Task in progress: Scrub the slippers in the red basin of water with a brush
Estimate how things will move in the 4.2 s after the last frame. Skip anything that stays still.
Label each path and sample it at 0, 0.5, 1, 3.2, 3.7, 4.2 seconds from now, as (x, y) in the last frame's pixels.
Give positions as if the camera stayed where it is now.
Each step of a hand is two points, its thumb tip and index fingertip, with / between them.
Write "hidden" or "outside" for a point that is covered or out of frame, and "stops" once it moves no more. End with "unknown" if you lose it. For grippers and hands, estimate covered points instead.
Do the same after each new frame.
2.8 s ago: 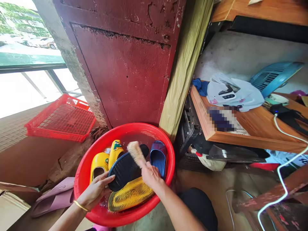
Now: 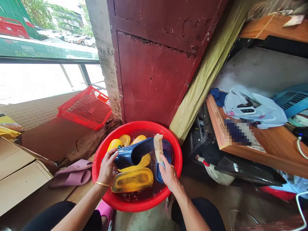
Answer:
scrub brush with blue handle: (159, 153) (147, 154) (161, 149) (140, 172) (151, 175) (171, 155)
dark blue slipper: (136, 154) (121, 159) (135, 167) (135, 163) (138, 165) (125, 144)
left hand: (118, 151)/(118, 148) (124, 158)/(118, 147) (119, 152)/(118, 146) (134, 171)/(135, 164) (136, 172)/(139, 161) (121, 141)/(114, 132)
right hand: (162, 165)/(160, 154) (154, 170)/(149, 158) (152, 165)/(160, 150) (143, 179)/(136, 175) (144, 167)/(140, 161) (171, 162)/(170, 154)

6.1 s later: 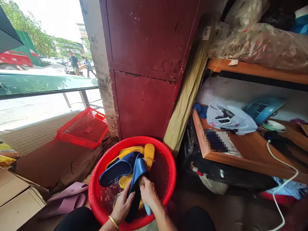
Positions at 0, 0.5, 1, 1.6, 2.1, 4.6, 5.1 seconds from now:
scrub brush with blue handle: (146, 204) (135, 183) (145, 195) (157, 172) (146, 167) (137, 195) (164, 179)
dark blue slipper: (137, 183) (134, 168) (136, 174) (142, 179) (141, 183) (132, 185) (119, 187)
left hand: (134, 190)/(135, 181) (129, 174)/(130, 175) (133, 174)/(133, 171) (129, 186)/(134, 169) (132, 190)/(136, 182) (133, 173)/(133, 172) (139, 171)/(143, 162)
right hand: (142, 192)/(140, 183) (134, 205)/(133, 193) (151, 205)/(145, 201) (158, 179)/(156, 171) (150, 183)/(146, 173) (141, 209)/(136, 206) (163, 178)/(162, 175)

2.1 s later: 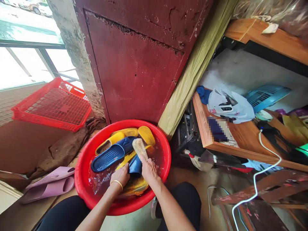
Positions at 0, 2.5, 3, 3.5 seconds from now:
scrub brush with blue handle: (141, 153) (133, 182) (160, 164) (161, 159)
dark blue slipper: (135, 166) (126, 167) (112, 173) (116, 166)
left hand: (127, 174)/(130, 166) (126, 159)/(126, 157) (134, 158)/(138, 149) (147, 154)/(145, 142)
right hand: (146, 168)/(141, 158) (138, 195)/(133, 192) (160, 164)/(158, 159) (163, 160)/(159, 155)

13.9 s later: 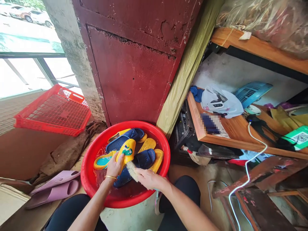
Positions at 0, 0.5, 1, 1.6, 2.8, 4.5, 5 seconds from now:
scrub brush with blue handle: (134, 172) (153, 158) (153, 157) (156, 165) hidden (152, 145) (143, 165)
yellow child's clog with cartoon charm: (126, 153) (134, 139) (131, 146) (127, 155) (139, 157) (129, 170) (125, 152)
left hand: (124, 154)/(123, 153) (135, 145)/(130, 135) unknown
right hand: (136, 175)/(131, 176) (161, 174)/(156, 163) (155, 168)/(150, 159) (126, 180)/(124, 182) (143, 143)/(143, 148) (145, 155)/(150, 148) (135, 162)/(139, 165)

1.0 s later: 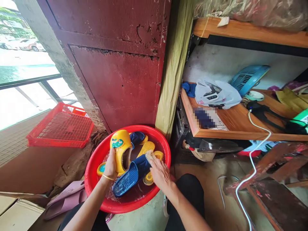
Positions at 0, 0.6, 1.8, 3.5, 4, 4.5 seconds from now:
scrub brush with blue handle: (152, 159) (155, 166) hidden (149, 147) (142, 168) (145, 163)
yellow child's clog with cartoon charm: (127, 151) (124, 160) (137, 160) (127, 175) (122, 158) (125, 162)
right hand: (154, 170)/(149, 161) (126, 185)/(124, 186) (139, 146)/(140, 152) (142, 158)/(147, 151) (133, 166)/(139, 169) (137, 167)/(143, 165)

